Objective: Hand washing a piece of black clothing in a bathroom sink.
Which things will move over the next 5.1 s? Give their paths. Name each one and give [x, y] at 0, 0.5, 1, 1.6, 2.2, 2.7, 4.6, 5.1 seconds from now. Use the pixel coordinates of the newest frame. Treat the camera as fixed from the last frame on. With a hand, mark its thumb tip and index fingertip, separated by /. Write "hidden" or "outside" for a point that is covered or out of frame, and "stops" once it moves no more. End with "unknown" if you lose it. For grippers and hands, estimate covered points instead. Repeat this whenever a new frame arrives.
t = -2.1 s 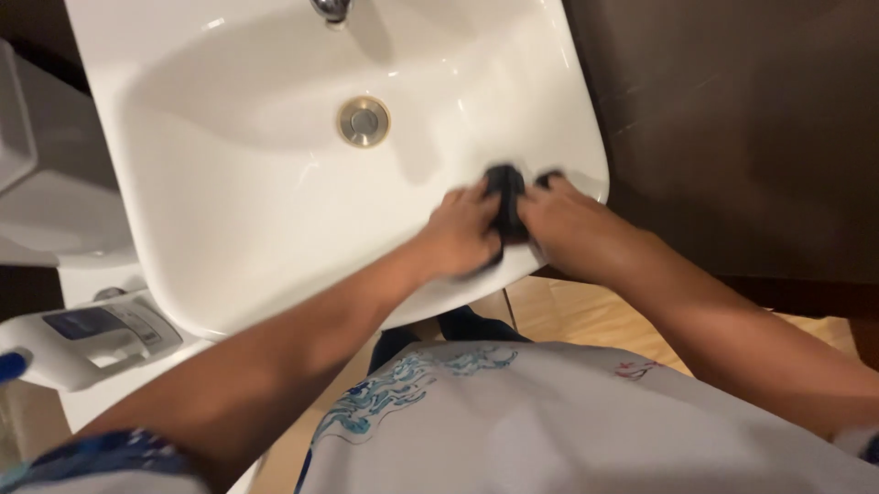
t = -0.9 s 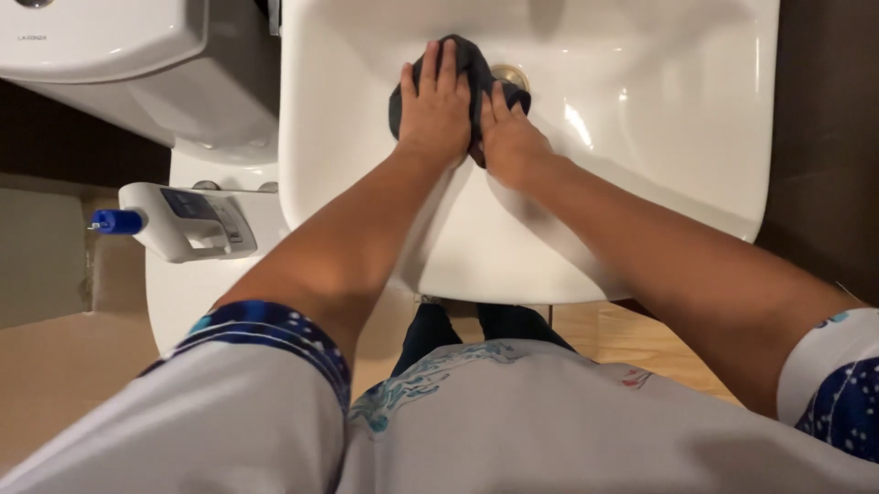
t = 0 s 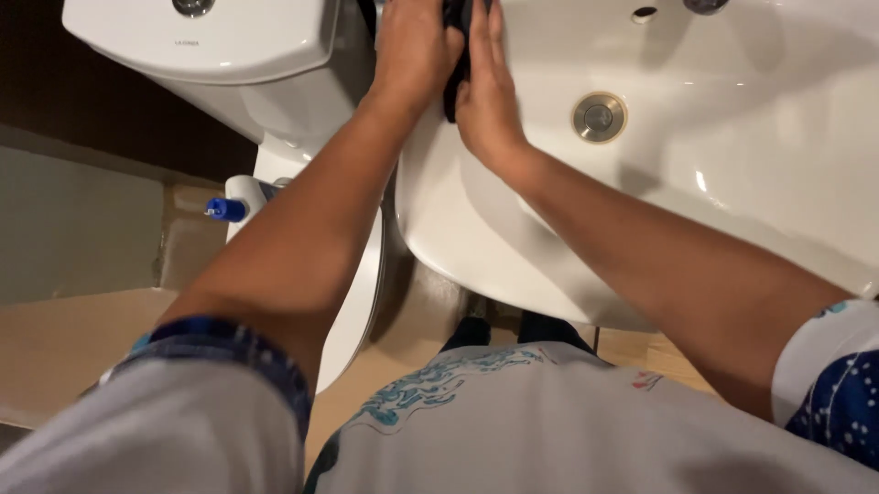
black cloth: [457, 41] [428, 79] outside [432, 112] [503, 243] [769, 211] [813, 99] outside
left hand: [444, 45]/outside [433, 122]/[403, 66] unknown
right hand: [480, 94]/[482, 5] [479, 139]/[443, 82] outside [470, 167]/[454, 102] [551, 284]/[528, 253] [779, 263]/[790, 222] [808, 139]/[827, 93] [854, 10]/[838, 18]

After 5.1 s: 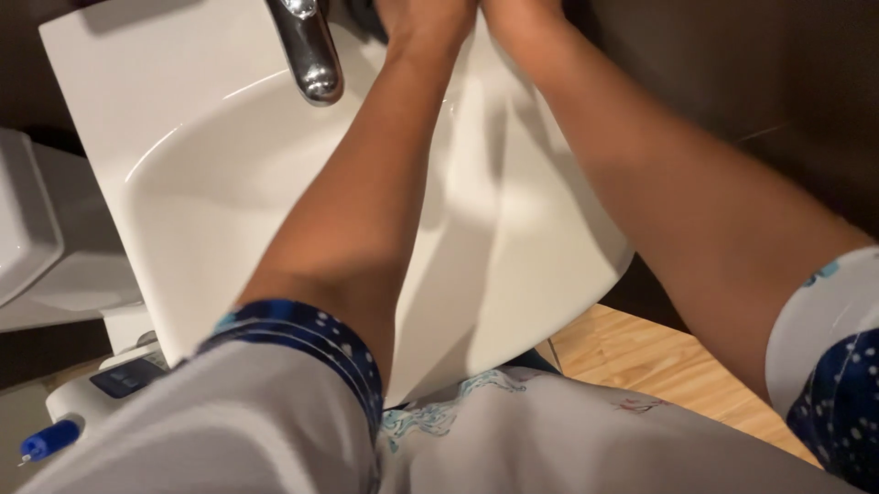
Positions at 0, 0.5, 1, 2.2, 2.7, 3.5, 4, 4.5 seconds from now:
black cloth: [368, 16] [556, 79] [471, 160] [461, 134] [532, 223] [469, 291] [402, 141] [336, 325]
right hand: outside/[512, 1] [593, 110]/[580, 52] [511, 217]/[497, 166] [498, 141]/[488, 124] [585, 240]/[556, 204] [518, 307]/[495, 286] [450, 163]/[431, 133] [391, 338]/[359, 313]

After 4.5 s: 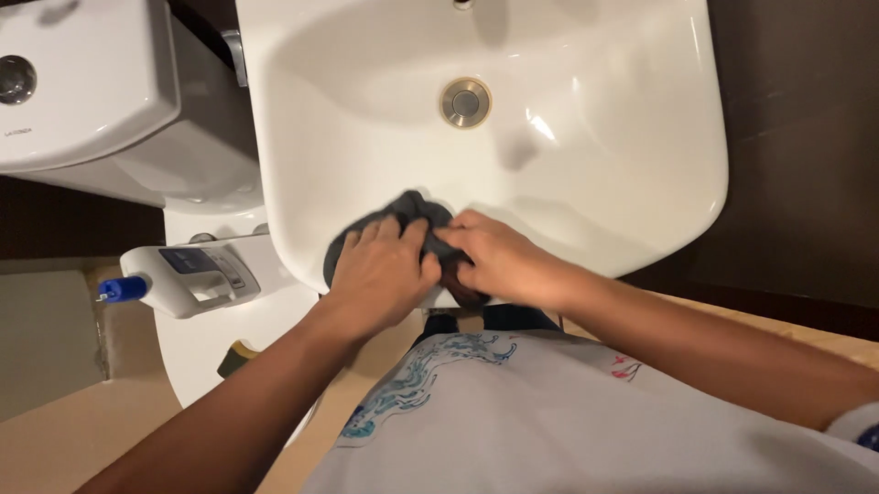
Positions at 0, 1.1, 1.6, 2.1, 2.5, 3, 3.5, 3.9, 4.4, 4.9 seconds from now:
black cloth: [412, 242] [386, 217] [396, 103] [524, 199] [521, 86] [606, 188] [574, 82] [586, 197] [595, 64] [469, 210]
left hand: [431, 257]/[418, 224] [409, 232]/[401, 205] [419, 134]/[412, 88] [538, 212]/[538, 179] [548, 106]/[538, 56] [626, 212]/[637, 159] [598, 96]/[598, 34] [598, 217]/[607, 172] [604, 87]/[615, 23] [494, 221]/[496, 188]
right hand: [460, 265]/[433, 236] [435, 248]/[415, 215] [434, 136]/[418, 102] [557, 230]/[547, 204] [558, 100]/[557, 66] [644, 224]/[633, 183] [613, 72]/[607, 57] [613, 231]/[611, 197] [623, 64]/[614, 39] [509, 233]/[501, 207]

